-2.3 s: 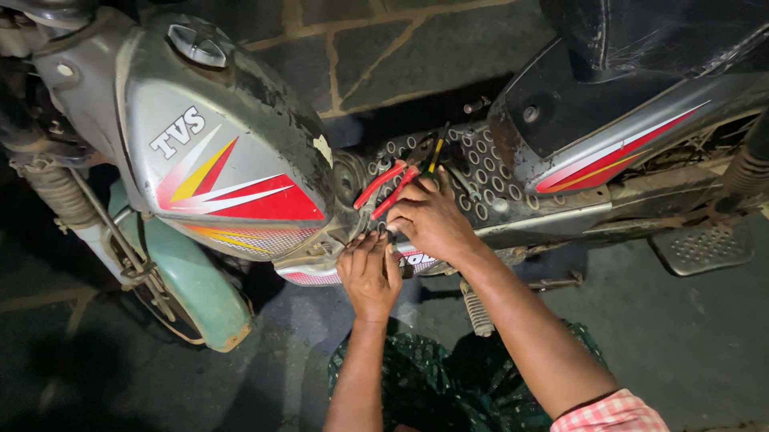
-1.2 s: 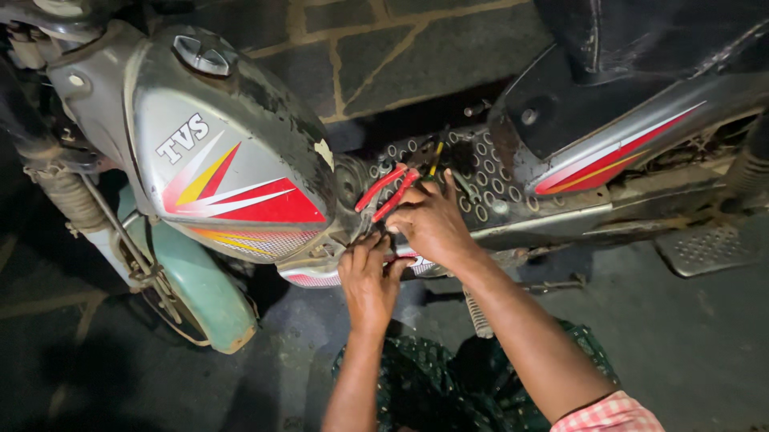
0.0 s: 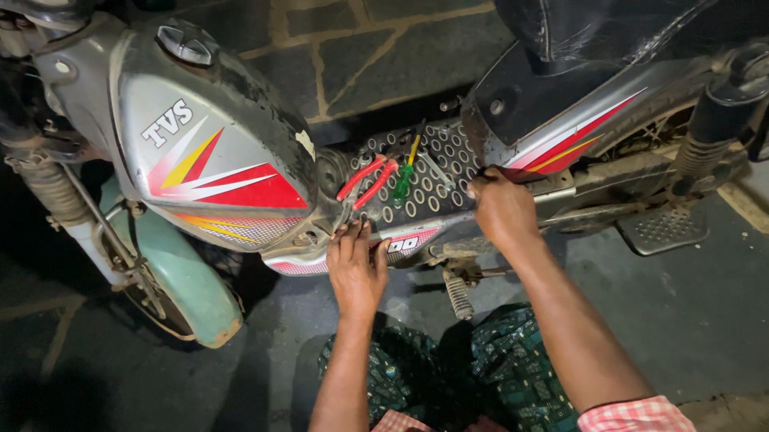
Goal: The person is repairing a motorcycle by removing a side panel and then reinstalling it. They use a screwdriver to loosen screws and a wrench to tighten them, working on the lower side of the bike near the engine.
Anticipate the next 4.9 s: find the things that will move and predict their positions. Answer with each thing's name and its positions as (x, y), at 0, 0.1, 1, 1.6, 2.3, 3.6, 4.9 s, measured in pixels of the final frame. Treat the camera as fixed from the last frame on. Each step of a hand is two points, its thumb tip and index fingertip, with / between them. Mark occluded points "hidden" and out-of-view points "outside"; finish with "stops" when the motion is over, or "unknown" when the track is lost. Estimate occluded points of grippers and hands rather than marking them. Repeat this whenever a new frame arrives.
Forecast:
left hand: (387, 243)/(366, 223) (387, 243)/(366, 223) (383, 244)/(363, 224) (407, 211)/(403, 192) (428, 195)/(427, 191) (474, 179)/(476, 182) (374, 211)/(368, 210)
right hand: (483, 195)/(472, 188) (482, 194)/(473, 190) (474, 189)/(472, 188) (481, 195)/(471, 187) (480, 192)/(477, 189) (490, 186)/(490, 177) (471, 193)/(476, 191)

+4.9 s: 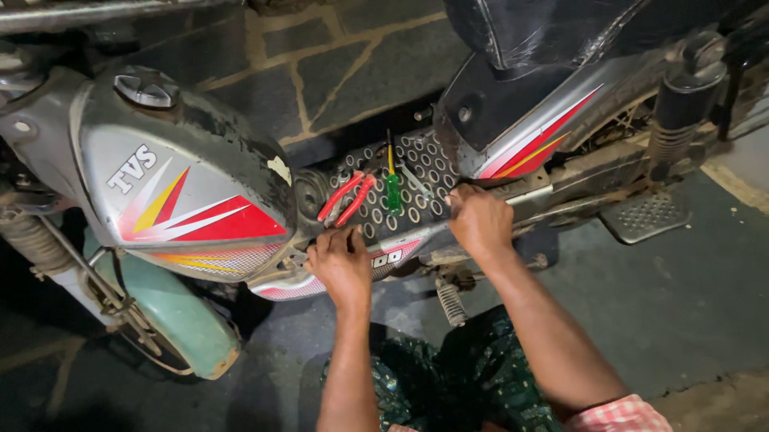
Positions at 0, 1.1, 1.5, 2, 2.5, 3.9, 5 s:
small silver wrench: (415, 181) (415, 181) (415, 181) (415, 181) (411, 175) (385, 231) (380, 225)
left hand: (356, 229)/(350, 228) (359, 230)/(352, 230) (356, 231)/(352, 230) (357, 229)/(351, 228) (361, 242)/(354, 235) (360, 250)/(354, 238) (373, 251)/(359, 227)
right hand: (451, 201)/(457, 199) (457, 198)/(457, 196) (456, 199)/(455, 197) (455, 200)/(455, 197) (419, 193)/(428, 183) (408, 237)/(407, 237) (390, 221)/(383, 207)

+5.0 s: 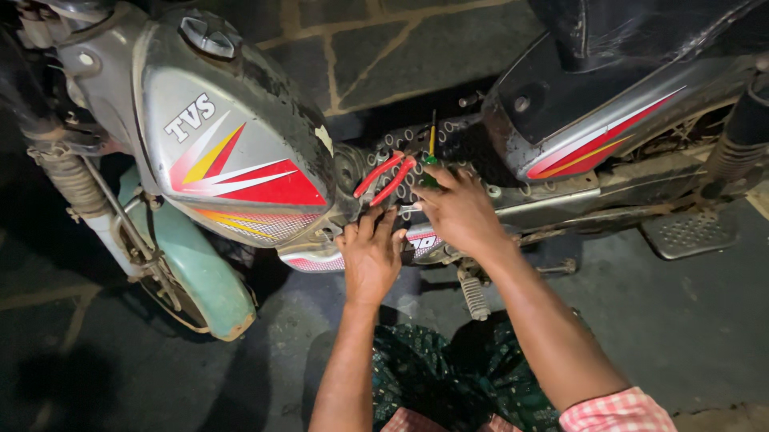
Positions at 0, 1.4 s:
green-handled screwdriver with yellow shaft: (431, 160) (448, 156)
left hand: (403, 233)/(392, 208) (386, 232)/(383, 210)

